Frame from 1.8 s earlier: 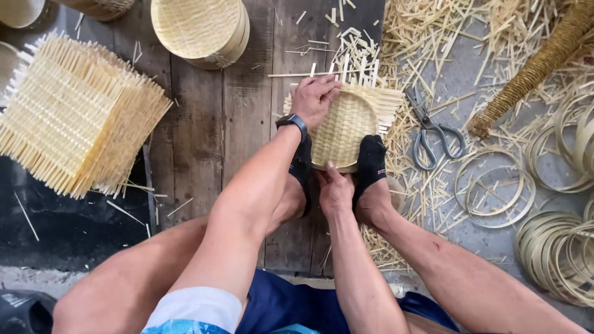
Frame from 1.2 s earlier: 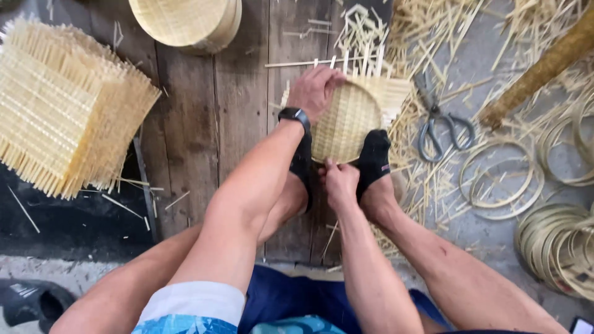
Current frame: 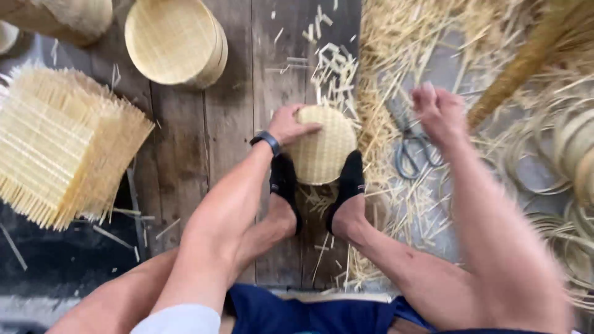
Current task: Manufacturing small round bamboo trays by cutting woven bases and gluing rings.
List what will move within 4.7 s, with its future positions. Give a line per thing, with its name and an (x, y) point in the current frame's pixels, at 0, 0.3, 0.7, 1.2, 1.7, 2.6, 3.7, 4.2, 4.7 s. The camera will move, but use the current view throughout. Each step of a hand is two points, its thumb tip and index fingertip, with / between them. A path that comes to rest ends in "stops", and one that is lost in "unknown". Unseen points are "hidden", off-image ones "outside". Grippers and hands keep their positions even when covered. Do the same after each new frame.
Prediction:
woven bamboo mat (tray base): (323, 145) (343, 131) (348, 142) (345, 132) (335, 150) (331, 145) stops
bamboo rim ring: (323, 146) (340, 137) (336, 150) (334, 132) (334, 148) stops
round wooden mold: hidden hidden (330, 148) (332, 133) (334, 148) stops
large metal scissors: (408, 137) (408, 137) (412, 141) (410, 144) (379, 144) (392, 139) (376, 135) stops
left hand: (318, 121)/(310, 112) (324, 151)/(321, 134) (322, 158)/(309, 138) (347, 156)/(347, 110) (351, 166)/(325, 124) (350, 165)/(334, 121) (346, 168)/(346, 128) (334, 176)/(353, 137) (347, 168)/(344, 128)
right hand: (422, 93)/(415, 104) (465, 167)/(467, 165) (411, 167)/(425, 148) (408, 172)/(413, 166) (383, 158)/(403, 145) (393, 150)/(407, 143) (383, 146)/(402, 139) (388, 150)/(404, 138) (390, 148)/(403, 139)

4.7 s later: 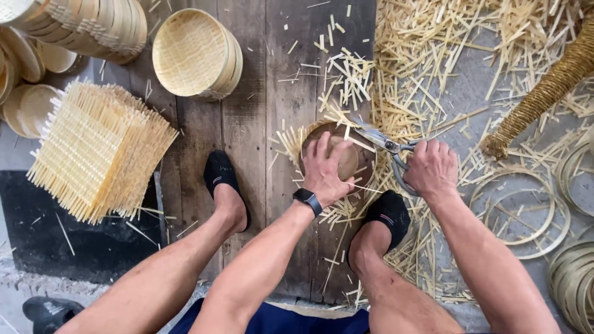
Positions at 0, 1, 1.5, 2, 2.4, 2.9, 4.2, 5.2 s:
woven bamboo mat (tray base): (333, 158) (337, 153) (338, 158) (339, 160) (341, 164) (347, 174) (347, 176) (347, 166)
bamboo rim ring: (337, 158) (338, 157) (337, 161) (339, 160) (341, 164) (347, 174) (347, 176) (349, 164)
round wooden mold: (338, 158) (339, 157) (337, 161) (339, 160) (341, 165) (345, 174) (346, 174) (359, 177)
large metal scissors: (393, 148) (393, 147) (394, 151) (406, 153) (407, 155) (445, 150) stops
left hand: (351, 182)/(349, 139) (344, 185)/(342, 135) (352, 179)/(340, 134) (347, 183)/(345, 135) (342, 192)/(355, 144) (337, 131)/(326, 126) (314, 167)/(309, 162) (332, 170)/(336, 153)
right hand: (406, 162)/(423, 152) (405, 160)/(423, 155) (410, 164)/(422, 155) (419, 164)/(431, 159) (410, 165)/(428, 163) (396, 168)/(408, 153) (378, 176)/(381, 179) (339, 196)/(378, 150)

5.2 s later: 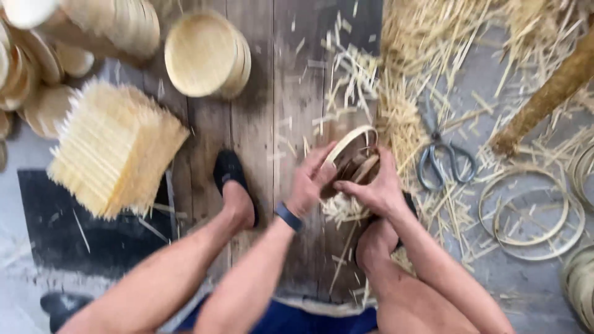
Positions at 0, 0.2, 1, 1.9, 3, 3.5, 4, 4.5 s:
woven bamboo mat (tray base): (345, 156) (354, 148) (319, 148) (194, 46) (211, 54) stops
bamboo rim ring: (347, 154) (356, 148) (319, 148) (194, 46) (211, 54) stops
round wooden mold: (357, 167) (364, 162) (439, 167) (443, 163) (333, 159) (333, 159) (333, 159) hidden
woven bamboo mat (tray base): hidden hidden hidden (88, 155) (88, 155) (112, 141) (105, 91) (333, 155)
left hand: (331, 160)/(335, 144) (333, 156)/(333, 139) (352, 167)/(346, 149) (219, 91)/(223, 83) (228, 128)/(219, 108) (109, 156)/(104, 155) (197, 146)/(200, 149) (310, 159)/(292, 139)
right hand: (339, 187)/(377, 141) (345, 177)/(377, 146) (419, 169)/(463, 147) (427, 166)/(474, 141) (391, 170)/(389, 165) (395, 178)/(393, 178) (403, 167)/(391, 172) (375, 164)/(382, 155)

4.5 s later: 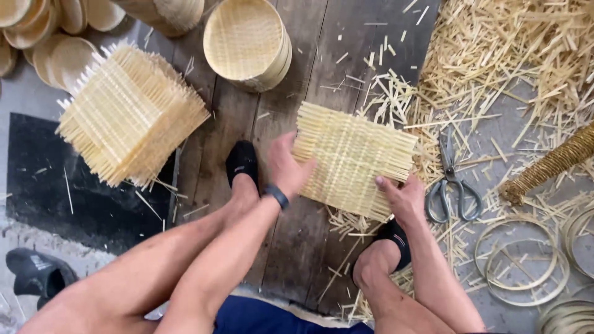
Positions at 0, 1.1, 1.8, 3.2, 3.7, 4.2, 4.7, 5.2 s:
bamboo rim ring: (528, 271) (528, 271) (591, 253) (391, 171) (378, 178) (361, 161) stops
left hand: (318, 162)/(304, 139) (331, 195)/(331, 195) (399, 220)/(395, 209) (319, 124)/(339, 134) (342, 122)/(339, 142) (325, 146)/(324, 141) stops
right hand: (378, 179)/(385, 172) (383, 176)/(395, 170) (558, 277)/(556, 276) (478, 173)/(443, 184) (440, 161)/(426, 175) (399, 166)/(408, 163) stops

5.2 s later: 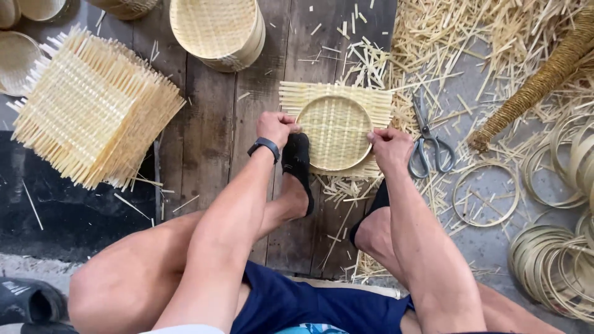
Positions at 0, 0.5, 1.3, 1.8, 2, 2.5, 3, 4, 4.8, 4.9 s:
round wooden mold: hidden hidden hidden hidden hidden hidden (344, 125) (363, 128) (360, 140) (358, 137)
large metal scissors: (426, 135) (426, 135) (426, 135) (426, 135) (426, 135) (426, 135) (418, 137) (399, 137) (394, 139) (397, 143)
woven bamboo mat (tray base): (336, 127) (336, 127) (343, 117) (334, 108) (334, 104) (349, 117) (372, 116) (390, 111) (385, 121) (384, 120)
bamboo rim ring: (333, 133) (331, 136) (340, 129) (331, 131) (330, 124) (338, 122) (345, 128) (362, 128) (356, 140) (354, 137)
left hand: (298, 128)/(294, 122) (296, 127)/(293, 122) (341, 95)/(345, 95) (337, 95)/(336, 97) (336, 85)/(335, 88) (346, 104)/(345, 80) (341, 159)/(341, 128) (374, 149)/(363, 103) (353, 162)/(378, 121) (353, 162)/(377, 119)
right hand: (369, 135)/(375, 133) (368, 139)/(373, 136) (330, 168)/(329, 184) (350, 98)/(350, 98) (351, 96)/(349, 98) (516, 123)/(519, 124) (413, 170)/(433, 154) (398, 153)/(421, 146) (401, 147)/(422, 144) (405, 149)/(419, 150)

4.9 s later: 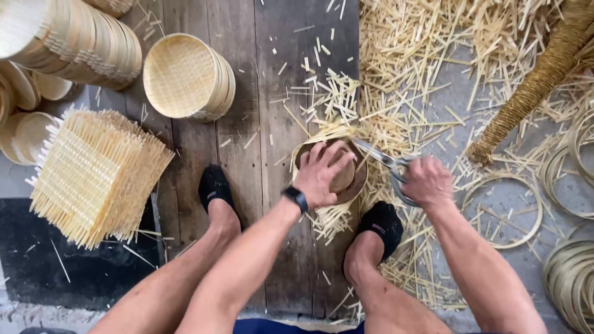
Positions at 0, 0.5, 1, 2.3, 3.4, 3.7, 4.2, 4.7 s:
large metal scissors: (392, 164) (393, 158) (398, 156) (388, 153) (381, 156) (387, 158) (417, 140) (421, 139)
woven bamboo mat (tray base): (331, 165) (332, 158) (331, 160) (327, 160) (332, 171) (331, 169) (330, 173) (335, 177)
left hand: (334, 195)/(349, 151) (351, 187)/(339, 140) (341, 191)/(350, 149) (338, 195)/(345, 154) (336, 195)/(352, 166) (328, 197)/(351, 172) (333, 175)/(329, 147) (328, 151)/(323, 144)
right hand: (400, 170)/(419, 168) (407, 169)/(420, 165) (408, 165)/(421, 161) (405, 161)/(417, 157) (391, 169)/(414, 154) (403, 173)/(413, 161) (414, 164)/(434, 162) (362, 161)/(364, 161)

